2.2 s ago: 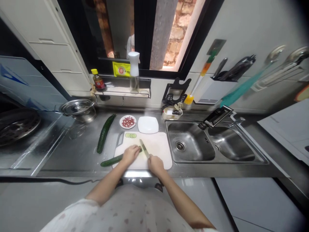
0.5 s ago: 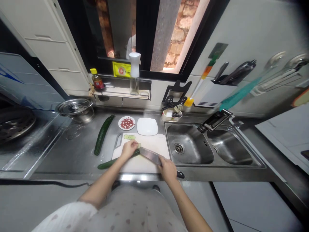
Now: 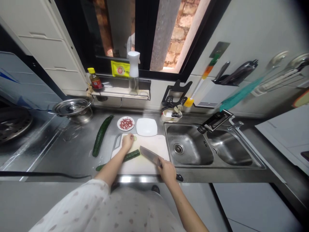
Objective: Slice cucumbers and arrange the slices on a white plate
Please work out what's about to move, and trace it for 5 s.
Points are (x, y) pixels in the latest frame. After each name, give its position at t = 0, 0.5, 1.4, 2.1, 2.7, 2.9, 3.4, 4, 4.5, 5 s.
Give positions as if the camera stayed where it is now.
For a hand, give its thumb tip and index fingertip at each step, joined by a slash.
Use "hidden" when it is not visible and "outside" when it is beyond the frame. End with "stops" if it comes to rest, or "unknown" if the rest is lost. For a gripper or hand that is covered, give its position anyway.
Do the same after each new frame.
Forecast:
kitchen cleaver with black handle: (154, 158) (154, 158) (147, 150) (141, 151) (141, 151) (141, 151) (139, 148) (143, 157) (139, 149) (143, 158)
left hand: (132, 138)/(133, 137) (132, 138)/(133, 138) (137, 152)/(138, 151) (137, 154)/(139, 152) stops
right hand: (160, 166)/(159, 157) (160, 165)/(159, 157) (150, 157)/(150, 158) (144, 157)/(144, 158) (145, 159)/(144, 159) (145, 159)/(144, 159) (143, 154)/(142, 153) (148, 165)/(147, 165) (143, 156)/(143, 155) (148, 166)/(147, 165)

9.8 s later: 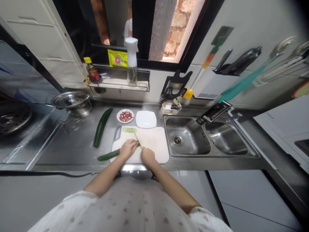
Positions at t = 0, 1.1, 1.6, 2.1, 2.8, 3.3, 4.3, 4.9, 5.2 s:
kitchen cleaver with black handle: (139, 143) (139, 142) (141, 148) (144, 154) (148, 153) (149, 151) (156, 151) stops
thin cucumber slice: hidden hidden hidden hidden (144, 147) (143, 145) (137, 135) (137, 130) (137, 130)
left hand: (137, 145)/(139, 144) (137, 144)/(139, 144) (137, 145)/(139, 144) (137, 144)/(138, 144) (137, 144)/(138, 142) (135, 140)/(135, 137) (135, 135)/(134, 134) (134, 129)/(135, 129) (134, 130)/(135, 131)
right hand: (144, 151)/(143, 151) (143, 149)/(142, 149) (146, 155)/(145, 155) (149, 163)/(148, 162) (154, 162)/(153, 161) (155, 156)/(153, 151) (162, 159)/(161, 150) stops

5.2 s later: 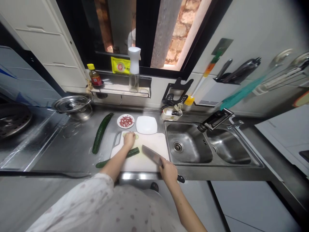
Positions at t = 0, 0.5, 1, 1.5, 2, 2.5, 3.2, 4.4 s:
kitchen cleaver with black handle: (156, 157) (155, 157) (150, 151) (143, 150) (141, 149) (140, 147) (142, 154) (138, 147)
left hand: (134, 136)/(135, 137) (132, 138)/(134, 137) (133, 153)/(134, 151) (136, 151)/(138, 149) stops
right hand: (161, 166)/(161, 157) (160, 164)/(160, 157) (155, 158)/(154, 156) (147, 157)/(146, 158) (145, 157)/(144, 156) (144, 155)/(143, 154) (146, 161)/(145, 160) (143, 155)/(142, 153)

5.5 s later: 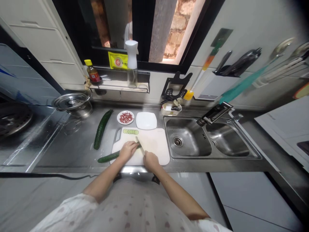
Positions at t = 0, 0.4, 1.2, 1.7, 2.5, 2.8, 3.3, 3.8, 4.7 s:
right hand: (146, 155)/(145, 155) (143, 150)/(142, 149) stops

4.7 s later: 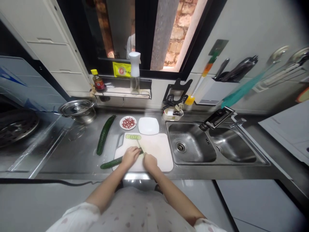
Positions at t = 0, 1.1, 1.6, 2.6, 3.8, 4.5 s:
kitchen cleaver with black handle: (141, 149) (143, 151) (144, 155) (154, 155) (159, 159) (160, 157)
thin cucumber slice: hidden hidden hidden (151, 150) (147, 144) (142, 138)
left hand: (140, 152)/(141, 151) (140, 152)/(142, 151) (139, 152)/(142, 151) (135, 146)/(137, 143) (145, 144)/(146, 144) (140, 136)/(140, 136)
right hand: (147, 157)/(145, 156) (148, 160)/(146, 159) (150, 164)/(148, 163) (161, 162)/(160, 153) (166, 166)/(165, 158) (167, 164)/(165, 156)

